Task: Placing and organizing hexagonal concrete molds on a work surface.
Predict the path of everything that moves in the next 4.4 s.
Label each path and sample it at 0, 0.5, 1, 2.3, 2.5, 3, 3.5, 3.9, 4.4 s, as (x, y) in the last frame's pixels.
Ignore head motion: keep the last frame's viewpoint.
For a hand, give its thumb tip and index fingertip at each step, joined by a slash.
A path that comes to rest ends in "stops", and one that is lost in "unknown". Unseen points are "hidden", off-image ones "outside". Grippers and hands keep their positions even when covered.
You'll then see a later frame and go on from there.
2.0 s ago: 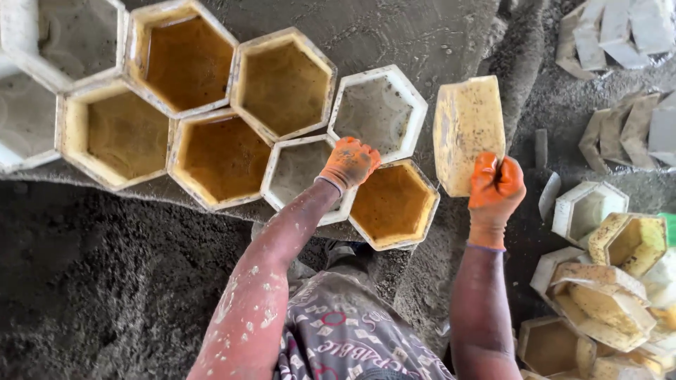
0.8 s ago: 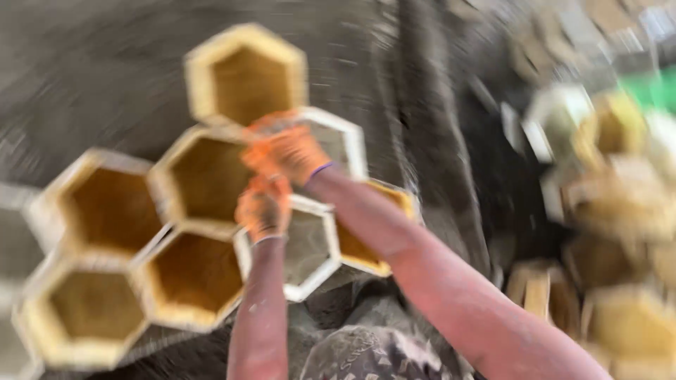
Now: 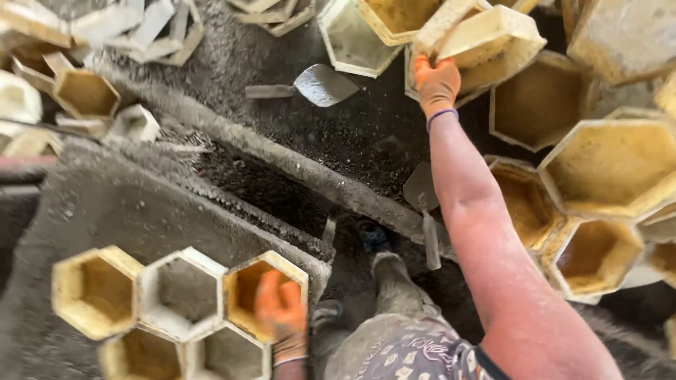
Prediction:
amber hexagonal mold: (444, 25) (365, 185) (375, 221) outside outside outside outside outside outside
yellow hexagonal mold: (491, 47) (398, 171) (385, 178) (316, 168) (197, 306) outside outside outside outside
left hand: (286, 284)/(272, 272) (381, 216)/(372, 181) (362, 246)/(365, 237) outside outside outside outside outside outside
right hand: (418, 49)/(436, 42) (399, 232)/(396, 218) (411, 225)/(403, 220) (311, 187)/(330, 182) (230, 330)/(228, 318) outside outside outside outside

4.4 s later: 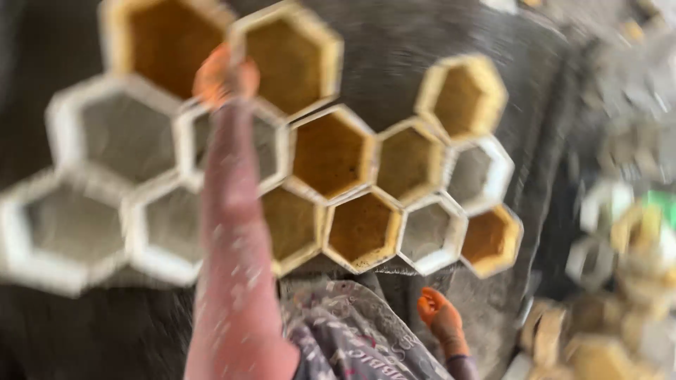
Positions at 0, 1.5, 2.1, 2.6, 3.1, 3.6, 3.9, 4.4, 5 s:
amber hexagonal mold: hidden (573, 279) (289, 165) (4, 14) (62, 29) (56, 37) (19, 12) stops
left hand: (239, 73)/(225, 69) (523, 313)/(511, 279) (243, 235)/(251, 229) outside outside outside outside (220, 198)/(228, 190) (427, 278)/(428, 266)
right hand: (422, 301)/(425, 291) (550, 321)/(554, 313) (378, 300)/(372, 283) unknown

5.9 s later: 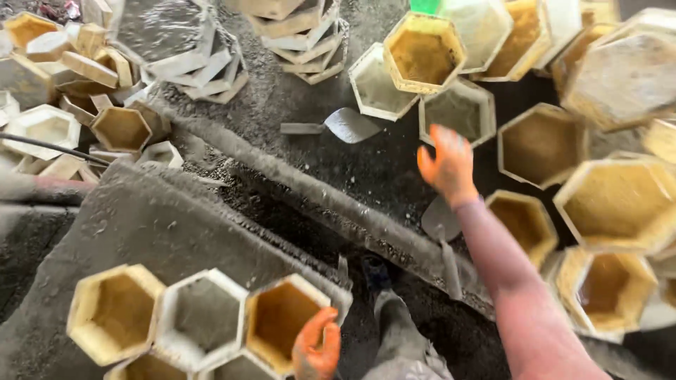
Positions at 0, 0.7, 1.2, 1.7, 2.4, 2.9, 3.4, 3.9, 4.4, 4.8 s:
stained yellow hexagonal mold: (424, 53) (398, 130) (398, 136) (403, 141) (344, 257) outside outside outside outside outside
white hexagonal mold: (381, 82) (381, 82) (381, 82) (374, 86) (249, 214) (169, 356) outside outside outside outside
white hexagonal mold: (457, 113) (457, 113) (457, 113) (457, 113) (398, 139) (375, 192) (346, 264) (299, 343) (225, 370) outside
tan hexagonal mold: (542, 146) (542, 146) (542, 146) (542, 146) (468, 118) (434, 198) (394, 296) hidden hidden hidden
left hand: (328, 326)/(324, 313) (381, 161)/(369, 141) (394, 124)/(397, 100) (389, 118)/(391, 117) (298, 244)/(293, 238) outside outside outside outside outside
right hand: (420, 153)/(431, 131) (395, 184)/(393, 178) (464, 149)/(474, 139) (491, 148)/(499, 147) (427, 120)/(434, 112) unknown

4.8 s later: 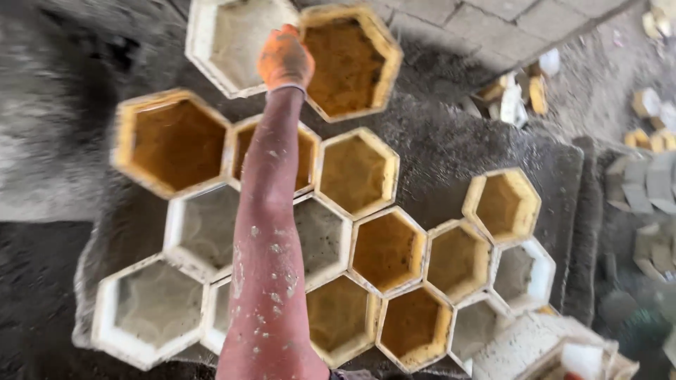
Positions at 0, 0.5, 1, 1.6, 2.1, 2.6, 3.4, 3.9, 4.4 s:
stained yellow hexagonal mold: (346, 61) (329, 93) (322, 98) (315, 101) (319, 104) (322, 107) (318, 92) (349, 106) (349, 106)
white hexagonal mold: (241, 40) (239, 63) (236, 70) (246, 67) (236, 71) (232, 76) (249, 64) (259, 69) (259, 69)
white hexagonal mold: (528, 279) (479, 222) (443, 180) (435, 185) stops
tan hexagonal mold: hidden (566, 139) (482, 105) (450, 115) (437, 108) (410, 110) (406, 118) stops
left hand: (301, 48)/(294, 39) (295, 83)/(286, 74) (291, 85)/(280, 72) (291, 84)/(281, 72) (292, 84)/(282, 71) (292, 83)/(281, 72) (294, 83)/(282, 73) (494, 214)/(496, 200) (489, 234)/(480, 223)

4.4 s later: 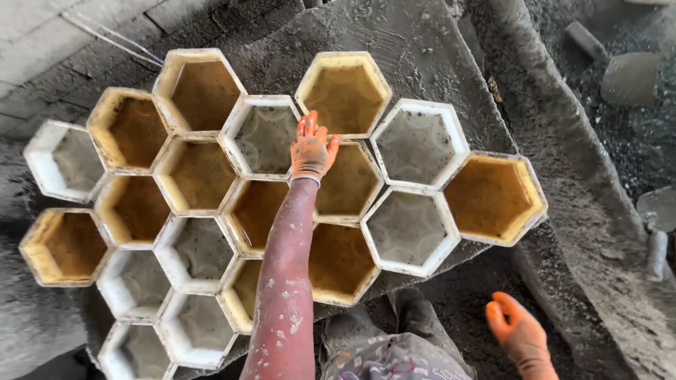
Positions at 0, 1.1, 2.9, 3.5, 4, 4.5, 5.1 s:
yellow hexagonal mold: hidden outside (335, 20) (279, 56) (266, 56) (264, 50) hidden
speckled amber hexagonal mold: hidden outside outside (500, 40) (347, 0) (339, 13) (335, 11)
left hand: (336, 138)/(324, 133) (407, 172)/(398, 163) (360, 51)/(363, 65) (299, 67)/(296, 74) (283, 77)/(286, 81) (285, 79)/(284, 87) (406, 129)/(403, 117)
right hand: (487, 307)/(492, 295) (628, 367)/(648, 369) outside (526, 74)/(524, 78) (352, 27)/(351, 20) (354, 60)/(350, 39) outside

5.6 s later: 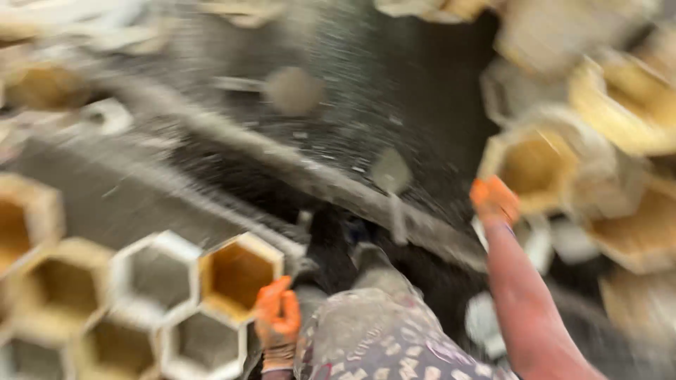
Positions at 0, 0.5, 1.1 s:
cream yellow hexagonal mold: (528, 169) (298, 190) (14, 272)
left hand: (286, 289)/(284, 279) (280, 348)/(276, 339) outside
right hand: (477, 179)/(488, 186) (320, 204)/(330, 200) (83, 261)/(91, 249)

